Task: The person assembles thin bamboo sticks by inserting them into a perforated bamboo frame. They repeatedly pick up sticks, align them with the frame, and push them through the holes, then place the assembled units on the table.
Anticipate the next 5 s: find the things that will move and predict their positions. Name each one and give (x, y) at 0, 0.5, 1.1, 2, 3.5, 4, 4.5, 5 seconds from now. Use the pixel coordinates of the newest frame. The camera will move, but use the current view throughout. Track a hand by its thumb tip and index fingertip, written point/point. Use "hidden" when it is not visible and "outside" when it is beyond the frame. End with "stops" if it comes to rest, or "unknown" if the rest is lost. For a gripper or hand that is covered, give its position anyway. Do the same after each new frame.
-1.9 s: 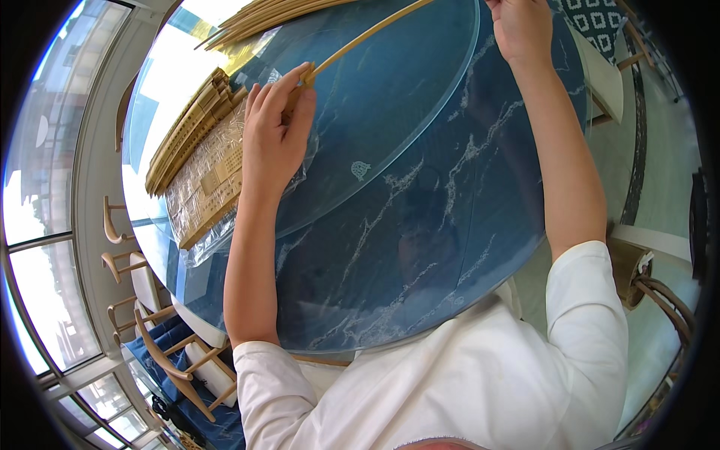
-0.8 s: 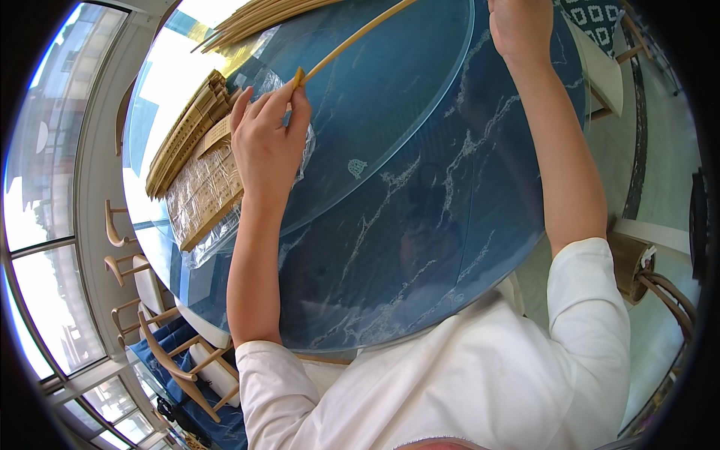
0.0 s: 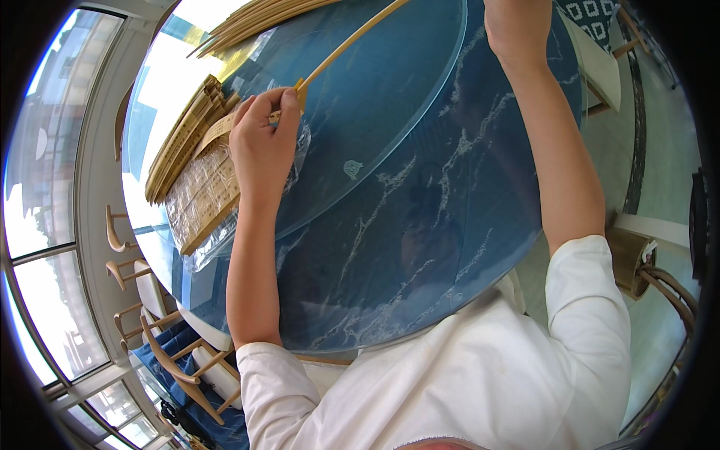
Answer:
brown printed paper chopstick sleeve: (227, 125) (230, 123) (232, 127) (221, 156) (247, 158) stops
bamboo chopstick: (375, 20) (383, 21) (391, 18) (341, 55) (340, 66) (340, 79) hidden hidden
left hand: (289, 93)/(291, 97) (301, 96)/(296, 98) (308, 97)/(304, 95) (297, 94)/(290, 96) (317, 93)/(309, 96) (328, 99)/(321, 92) (334, 103)/(324, 92) (333, 107)/(326, 99)
right hand: outside outside outside outside/(412, 3) (377, 30)/(371, 40) (345, 70)/(340, 78) (341, 79)/(335, 86) (337, 93)/(325, 91)

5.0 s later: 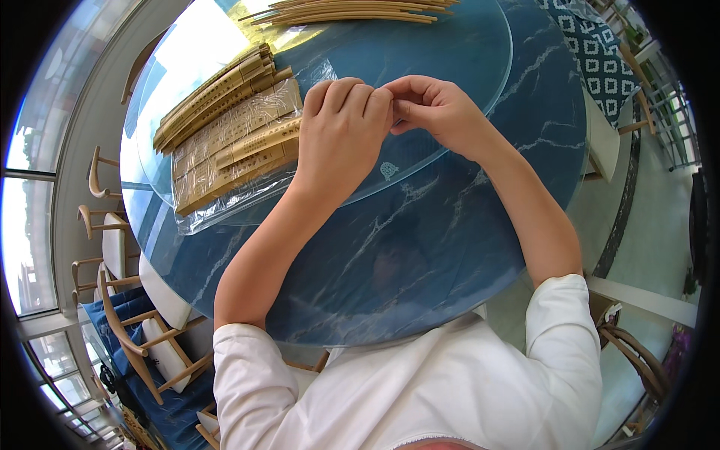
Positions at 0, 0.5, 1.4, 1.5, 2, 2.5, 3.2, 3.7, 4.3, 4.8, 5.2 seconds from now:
brown printed paper chopstick sleeve: (290, 129) (281, 125) (234, 146) (226, 153) (225, 153) (263, 125) (310, 96) (313, 88) (311, 93) (314, 95) (320, 95)
bamboo chopstick: hidden (373, 11) (454, 48) (448, 57) (460, 49) (502, 61) (451, 53) (444, 52) (457, 54) (457, 53) (450, 56)
left hand: (382, 112)/(380, 103) (374, 96)/(375, 90) (340, 83)/(331, 78) (333, 80)/(322, 77) (327, 76)/(317, 78) (319, 75)/(315, 80) (309, 108)/(299, 98) (306, 100)/(305, 91) (304, 95)/(297, 93) (305, 98)/(301, 93) (310, 99)/(307, 94)
right hand: (391, 101)/(376, 95) (453, 22)/(451, 15) (551, 25)/(537, 27) (542, 22)/(528, 27) (549, 20)/(533, 22) (566, 28)/(548, 25) (512, 18)/(501, 26) (526, 17)/(511, 24) (541, 17)/(523, 22) (542, 17)/(525, 23) (535, 15)/(519, 23)

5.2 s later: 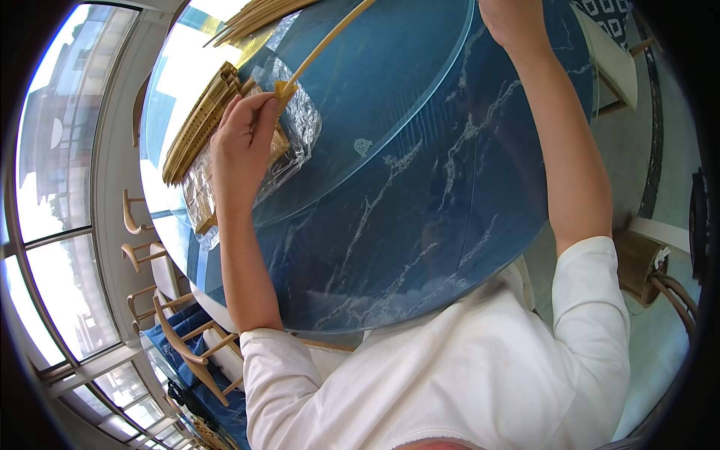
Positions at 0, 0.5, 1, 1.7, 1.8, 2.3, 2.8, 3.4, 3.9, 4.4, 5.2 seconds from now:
brown printed paper chopstick sleeve: (281, 96) (282, 93) (295, 106) (292, 99) (292, 97) (240, 191) (271, 182) (299, 152) (303, 152) (302, 154) (293, 169)
bamboo chopstick: (353, 16) (353, 13) (356, 24) (338, 42) (331, 49) (315, 74) (345, 94) (353, 99) (365, 97) hidden hidden
left hand: (271, 103)/(269, 99) (272, 101)/(271, 98) (286, 97)/(284, 98) (283, 87)/(280, 88) (283, 87)/(280, 88) (301, 89)/(294, 91) (333, 101)/(323, 105) (317, 147)/(297, 125) (314, 155)/(297, 141) (313, 156)/(299, 144) (317, 155)/(305, 144)
right hand: outside outside outside outside outside (358, 53)/(357, 23) (363, 95)/(359, 70) (359, 101)/(361, 93) (372, 93)/(371, 90) (365, 96)/(369, 93) (357, 113)/(337, 99)

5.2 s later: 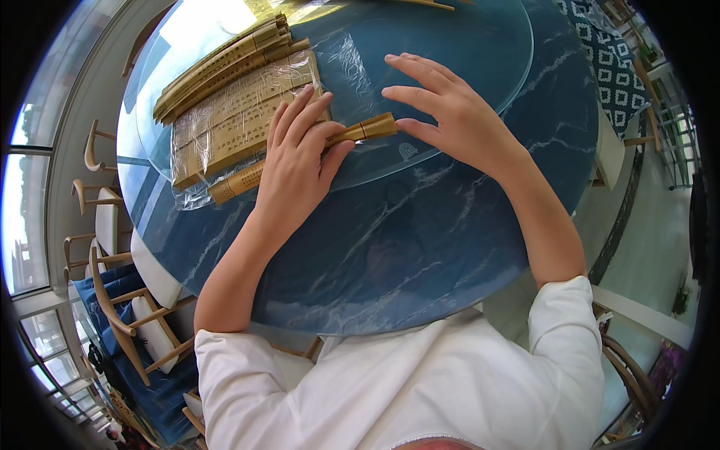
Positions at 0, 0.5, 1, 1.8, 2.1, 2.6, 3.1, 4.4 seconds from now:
brown printed paper chopstick sleeve: (315, 150) (296, 160) (293, 163) (303, 156) (302, 158) (309, 144) (312, 142) (356, 116)
left hand: (346, 144)/(337, 129) (352, 146)/(339, 134) (348, 147)/(338, 133) (340, 134)/(332, 129) (342, 132)/(334, 125) (358, 115)/(352, 111) (359, 116)/(355, 103) (353, 121)/(350, 102)
right hand: (402, 119)/(391, 98) (397, 129)/(385, 116) (387, 137)/(385, 129) (395, 124)/(405, 123) (394, 121)/(402, 123) (401, 114)/(406, 113) (404, 111)/(404, 106) (400, 111)/(394, 72)

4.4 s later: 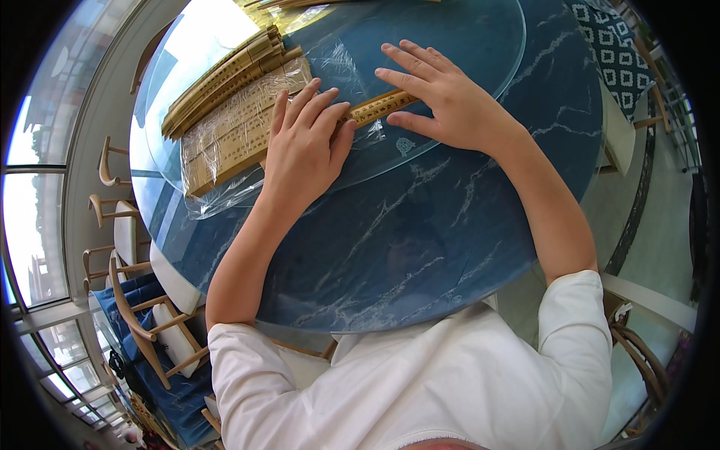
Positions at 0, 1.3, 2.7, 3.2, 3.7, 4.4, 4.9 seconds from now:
brown printed paper chopstick sleeve: (351, 118) (350, 119) (360, 120) (325, 114) (224, 102) (219, 73) (222, 70)
left hand: (348, 124)/(344, 105) (357, 129)/(343, 104) (363, 131)/(355, 113) (334, 118)/(319, 105) (231, 103)/(214, 97) (215, 86)/(207, 79) (211, 88)/(209, 80)
right hand: (394, 109)/(384, 71) (399, 107)/(387, 88) (413, 112)/(415, 103) (388, 97)/(375, 83) (271, 70)/(253, 61) (257, 50)/(255, 40) (253, 49)/(255, 42)

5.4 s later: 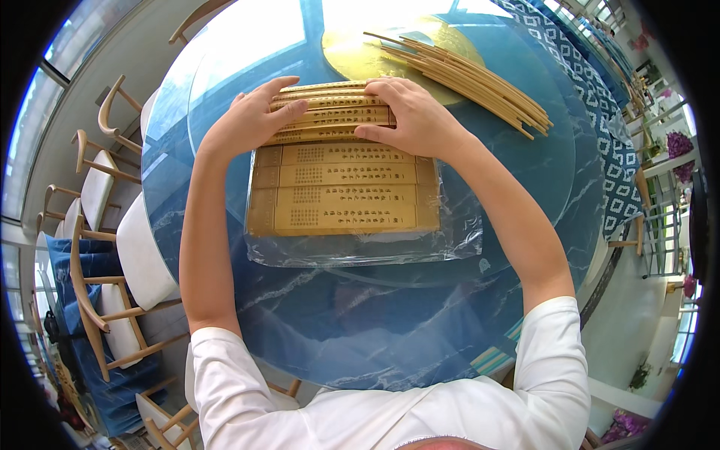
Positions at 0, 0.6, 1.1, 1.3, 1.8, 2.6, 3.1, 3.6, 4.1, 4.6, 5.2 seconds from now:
brown printed paper chopstick sleeve: (326, 90) (325, 99) (328, 118) stops
pair of bamboo chopsticks: hidden hidden hidden hidden hidden (476, 90) (476, 90) (476, 90) (475, 96) (477, 102) (516, 159)
left hand: (303, 98)/(293, 91) (306, 86)/(293, 98) (315, 100)/(299, 113) (311, 103)/(297, 117) (322, 112)/(296, 101) (459, 271)/(461, 220) unknown
right hand: (361, 128)/(367, 86) (365, 153)/(362, 87) (376, 167)/(367, 98) (375, 166)/(363, 99) (407, 139)/(410, 74) (515, 114)/(512, 107) (512, 112)/(508, 107) (503, 113)/(500, 112) (506, 119)/(502, 117) (506, 119)/(503, 115) (511, 180)/(512, 174)

